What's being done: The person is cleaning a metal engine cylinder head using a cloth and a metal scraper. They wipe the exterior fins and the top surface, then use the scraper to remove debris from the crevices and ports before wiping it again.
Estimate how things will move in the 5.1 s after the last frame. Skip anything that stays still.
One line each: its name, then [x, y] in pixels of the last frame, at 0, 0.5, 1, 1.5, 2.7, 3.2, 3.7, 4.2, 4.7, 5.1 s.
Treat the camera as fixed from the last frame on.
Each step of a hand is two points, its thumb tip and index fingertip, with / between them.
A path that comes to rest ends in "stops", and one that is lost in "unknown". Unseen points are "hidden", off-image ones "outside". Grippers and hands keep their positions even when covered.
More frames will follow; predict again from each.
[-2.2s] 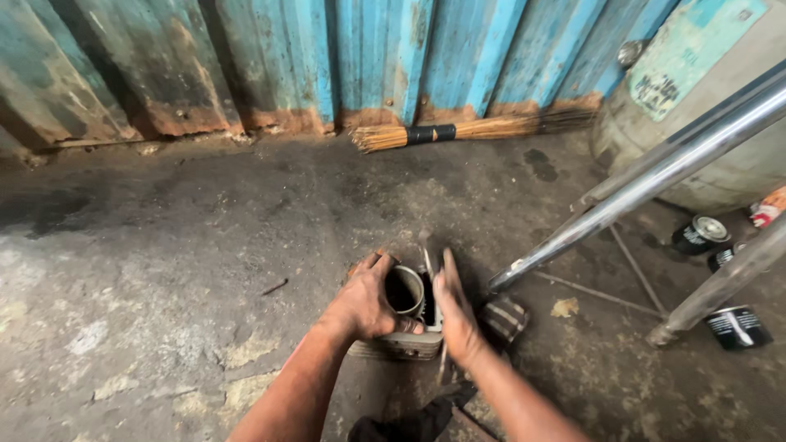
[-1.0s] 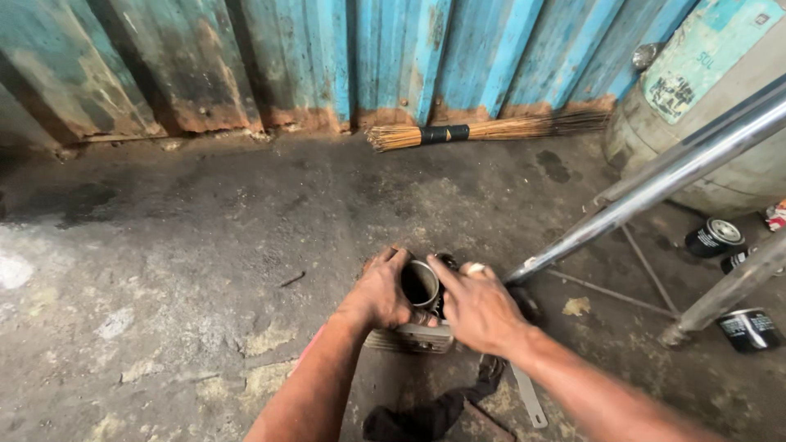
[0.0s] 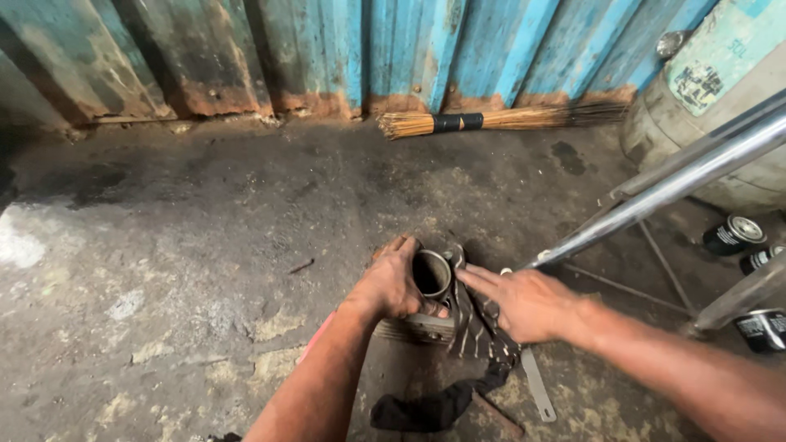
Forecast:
finned metal engine cylinder: [424, 298] [429, 298] [428, 295] [433, 297] [437, 297] [434, 295] [436, 290] [465, 296] [459, 295] [458, 284]
dark striped cloth: [479, 322] [506, 310] [478, 329] [492, 379] [520, 376] [507, 363] [507, 355] [563, 328] [551, 330] [544, 329]
left hand: [439, 319]/[418, 248] [442, 322]/[414, 246] [443, 320]/[421, 251] [445, 320]/[423, 246] [444, 317]/[423, 246] [443, 322]/[418, 241] [447, 316]/[417, 237] [464, 344]/[481, 323] [444, 308]/[396, 227] [456, 304]/[428, 244]
right hand: [516, 318]/[462, 269] [530, 275]/[520, 258] [468, 301]/[469, 295] [475, 305]/[472, 304] [495, 290]/[493, 288] [504, 283]/[486, 258] [472, 340]/[482, 311] [499, 308]/[513, 258] [485, 312]/[513, 245] [515, 274]/[509, 271]

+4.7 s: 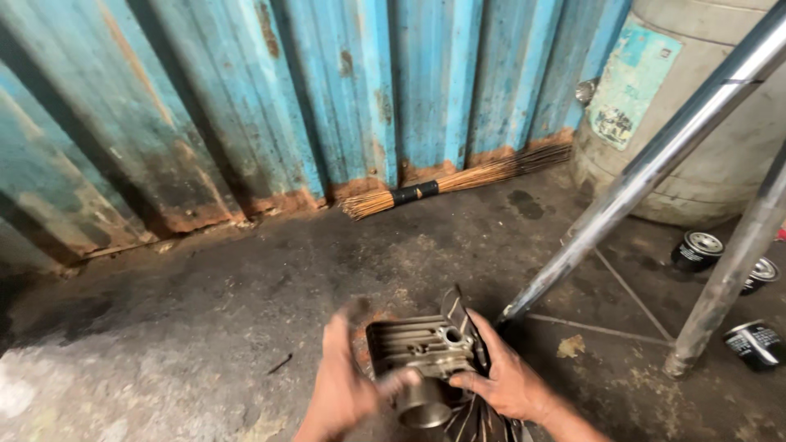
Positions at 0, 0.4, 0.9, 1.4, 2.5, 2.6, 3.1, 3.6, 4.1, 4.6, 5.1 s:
finned metal engine cylinder: [424, 366] [418, 356] [427, 361] [442, 377] [425, 370] [423, 371] [423, 362] [415, 358] [412, 356] stops
dark striped cloth: [476, 399] [482, 396] [466, 395] [486, 403] [504, 402] [507, 414] stops
small rusty brown scraper strip: outside outside outside outside outside outside [486, 378] [441, 387] [421, 376] [418, 377] [412, 377]
left hand: [407, 384]/[354, 309] [415, 378]/[389, 319] [423, 383]/[400, 321] [411, 366]/[425, 340] [406, 410]/[412, 340] [405, 403]/[402, 329] [397, 391]/[389, 291] [387, 377]/[403, 311] stops
right hand: [453, 379]/[471, 305] [479, 334]/[476, 330] [464, 368]/[454, 354] [512, 364]/[506, 359] outside/[505, 432] outside [500, 392]/[491, 379] [464, 406]/[449, 375] [441, 395]/[423, 371] [434, 394]/[419, 373] [432, 395]/[415, 378]

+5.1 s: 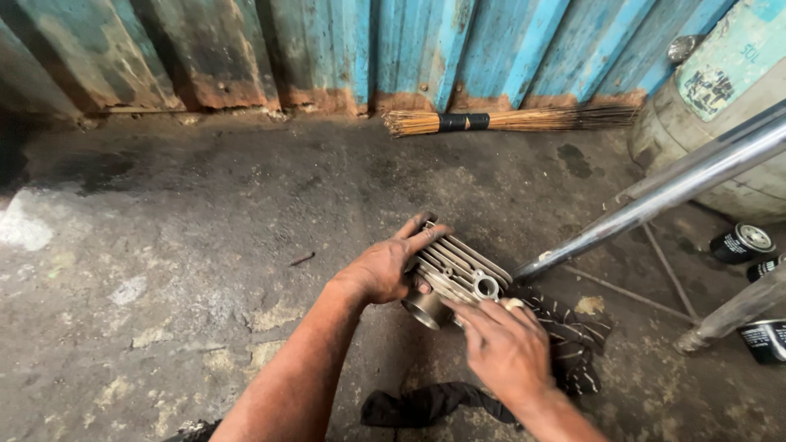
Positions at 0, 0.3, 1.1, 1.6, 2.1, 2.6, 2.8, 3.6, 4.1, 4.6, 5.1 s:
finned metal engine cylinder: [452, 274] [455, 279] [458, 268] [458, 268] [459, 268] [457, 266] [458, 270] [458, 270] [459, 269] [461, 269] [471, 268]
small rusty brown scraper strip: [450, 298] [497, 311] [526, 286] [512, 293] [505, 284] [502, 284] [504, 285] [506, 287] [518, 287] [503, 283] [531, 277]
left hand: [420, 294]/[449, 229] [423, 293]/[449, 229] [436, 288]/[432, 219] [436, 289]/[432, 219] [435, 288]/[432, 218] [437, 287]/[430, 218] [437, 288]/[434, 220] [439, 288]/[428, 218] [438, 290]/[435, 221] [440, 287]/[435, 224] [466, 302]/[442, 231]
right hand: [467, 319]/[452, 300] [509, 325]/[515, 313] [532, 289]/[531, 279] [522, 298]/[525, 293] [507, 291]/[510, 287] [506, 294]/[509, 292] [505, 297]/[510, 293] [508, 298]/[510, 295] [525, 296]/[526, 290] [507, 299]/[509, 292] [536, 282]/[539, 274]

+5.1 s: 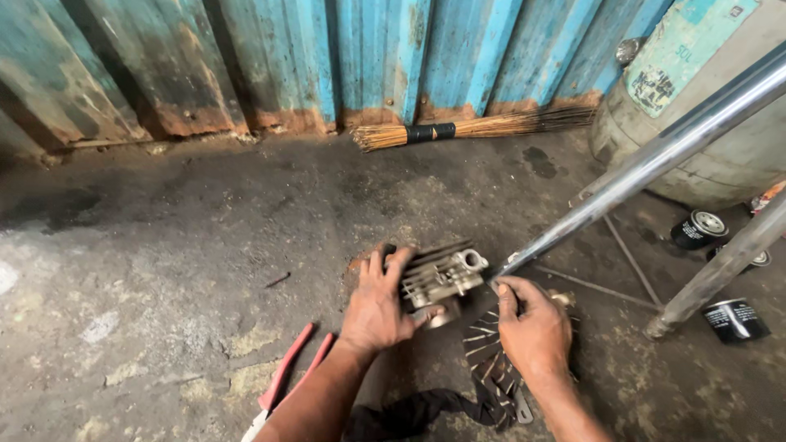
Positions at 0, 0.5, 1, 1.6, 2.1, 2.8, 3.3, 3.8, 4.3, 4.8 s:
small rusty brown scraper strip: [496, 284] [469, 279] [440, 301] [449, 296] [443, 298] [442, 298] [444, 294] [449, 299] [466, 285] [460, 287]
right hand: [503, 289]/[505, 280] [471, 283]/[473, 272] [444, 308]/[443, 299] [469, 297]/[453, 300] [447, 307]/[438, 301] [448, 315]/[442, 302] [457, 309]/[442, 292] [462, 304]/[455, 312] [471, 287]/[463, 282] [465, 295]/[461, 286]

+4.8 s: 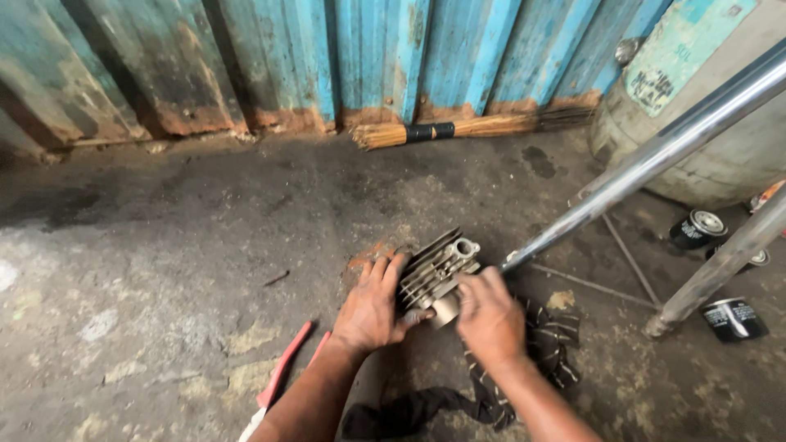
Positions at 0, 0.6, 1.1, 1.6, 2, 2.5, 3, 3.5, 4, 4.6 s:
small rusty brown scraper strip: [458, 280] [446, 291] [441, 287] [471, 267] [445, 288] [446, 285] [478, 263] [439, 293] [454, 282] [465, 271]
right hand: [462, 288]/[459, 278] [459, 297]/[444, 291] [445, 290]/[440, 287] [482, 272]/[473, 260] [445, 290]/[449, 286] [439, 286]/[442, 284] [473, 259]/[476, 262] [435, 295]/[441, 292] [452, 282]/[451, 279] [459, 278]/[457, 277]

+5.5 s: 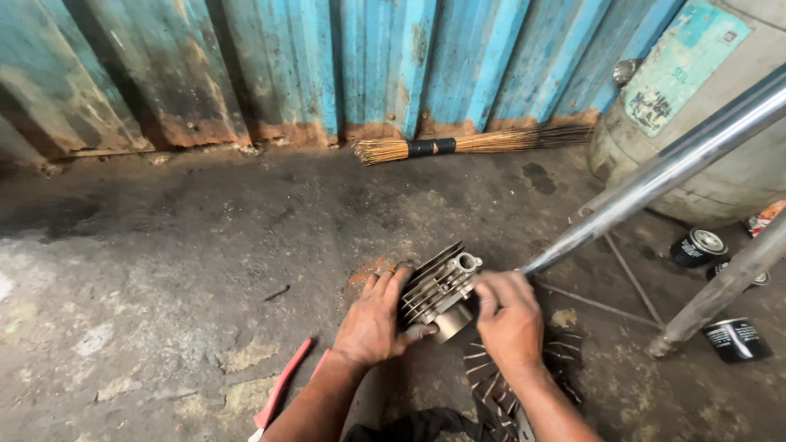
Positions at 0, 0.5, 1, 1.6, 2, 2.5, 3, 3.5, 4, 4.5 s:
small rusty brown scraper strip: [476, 281] [471, 287] [464, 289] [452, 297] [498, 286] [473, 308] [492, 288] [428, 316] [435, 307] [436, 312]
left hand: [432, 333]/[404, 265] [431, 332]/[404, 262] [431, 330]/[403, 263] [429, 332]/[401, 265] [428, 336]/[395, 260] [431, 318]/[402, 268] [429, 282]/[420, 270] [439, 266]/[417, 279] [438, 261]/[421, 267] [438, 262]/[427, 262]
right hand: [483, 286]/[479, 280] [474, 294]/[473, 287] [466, 293]/[466, 285] [462, 299]/[460, 295] [504, 279]/[500, 270] [471, 307]/[459, 311] [490, 286]/[492, 283] [439, 316]/[440, 315] [445, 313]/[445, 313] [456, 311]/[444, 300]

